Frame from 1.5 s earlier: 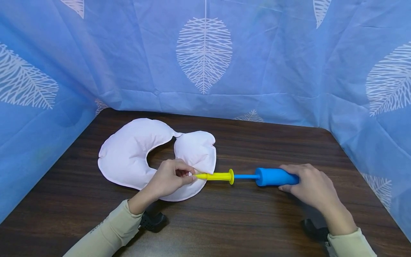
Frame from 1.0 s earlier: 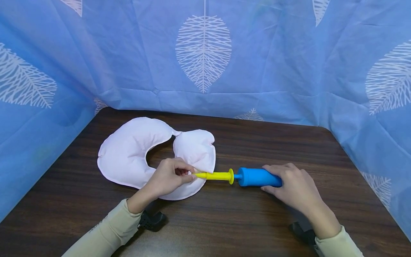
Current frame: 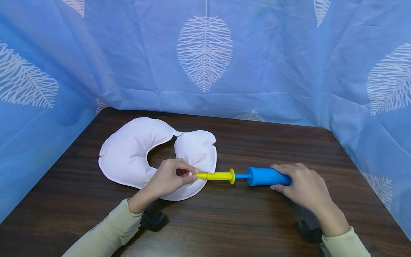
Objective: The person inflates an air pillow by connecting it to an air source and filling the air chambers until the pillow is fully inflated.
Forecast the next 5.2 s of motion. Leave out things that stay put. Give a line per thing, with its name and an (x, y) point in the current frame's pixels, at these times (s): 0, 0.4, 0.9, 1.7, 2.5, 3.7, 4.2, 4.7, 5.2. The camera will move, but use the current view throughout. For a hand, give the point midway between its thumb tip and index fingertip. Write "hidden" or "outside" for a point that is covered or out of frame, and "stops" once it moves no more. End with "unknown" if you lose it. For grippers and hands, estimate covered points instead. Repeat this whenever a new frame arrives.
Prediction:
blue and yellow hand pump: (256, 176) (269, 176) (261, 176) (248, 178) (264, 176) (266, 174) (275, 175) (242, 178) (253, 178)
right hand: (275, 177) (289, 175) (280, 176) (268, 178) (283, 175) (286, 174) (295, 175) (262, 178) (273, 179)

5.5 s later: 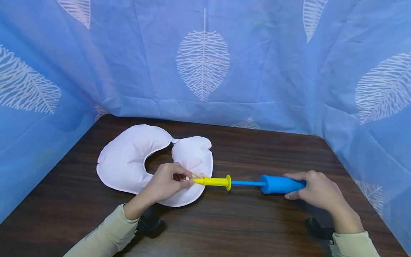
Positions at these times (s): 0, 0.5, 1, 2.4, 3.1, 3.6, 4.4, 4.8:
blue and yellow hand pump: (268, 185) (256, 182) (238, 183) (239, 183) (271, 181) (246, 182) (262, 181) (269, 181)
right hand: (288, 185) (274, 183) (256, 185) (256, 183) (292, 180) (265, 182) (283, 181) (289, 180)

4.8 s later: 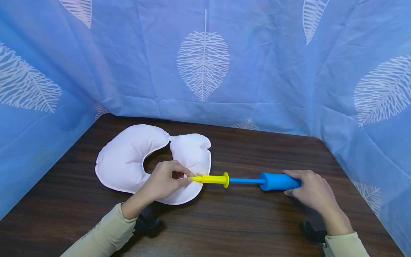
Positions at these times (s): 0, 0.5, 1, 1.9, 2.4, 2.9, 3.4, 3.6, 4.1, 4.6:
blue and yellow hand pump: (268, 182) (236, 183) (253, 181) (241, 182) (243, 184) (269, 182) (244, 183) (237, 184) (263, 182) (251, 183)
right hand: (288, 181) (254, 183) (273, 182) (262, 183) (263, 185) (293, 181) (265, 184) (257, 187) (286, 182) (272, 184)

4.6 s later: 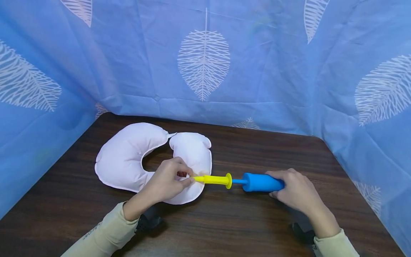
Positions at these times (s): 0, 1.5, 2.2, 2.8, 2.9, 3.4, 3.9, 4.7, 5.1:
blue and yellow hand pump: (252, 183) (261, 181) (259, 180) (238, 181) (240, 182) (265, 179) (239, 181) (251, 179) (242, 180)
right hand: (273, 183) (280, 181) (279, 180) (257, 183) (261, 183) (286, 179) (257, 182) (271, 180) (263, 181)

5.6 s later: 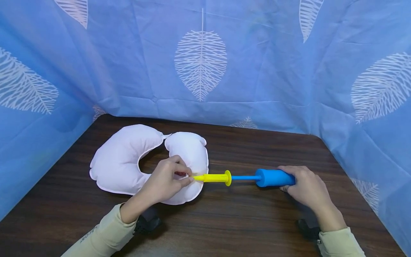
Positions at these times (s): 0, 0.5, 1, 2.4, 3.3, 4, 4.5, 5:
blue and yellow hand pump: (264, 178) (238, 181) (262, 177) (262, 179) (255, 180) (238, 183) (261, 178) (243, 181)
right hand: (283, 178) (256, 182) (281, 176) (282, 179) (277, 179) (256, 183) (282, 178) (263, 180)

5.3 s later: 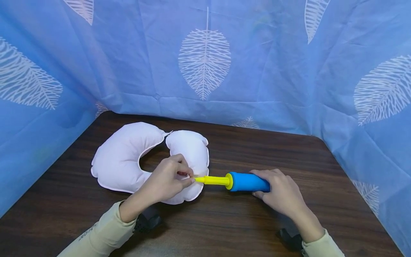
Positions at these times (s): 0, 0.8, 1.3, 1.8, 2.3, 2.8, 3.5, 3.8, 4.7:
blue and yellow hand pump: (239, 182) (247, 181) (249, 181) (268, 180) (241, 183) (252, 181) (238, 182) (243, 182) (237, 179)
right hand: (257, 182) (268, 181) (269, 182) (290, 180) (261, 183) (273, 181) (258, 183) (264, 183) (247, 179)

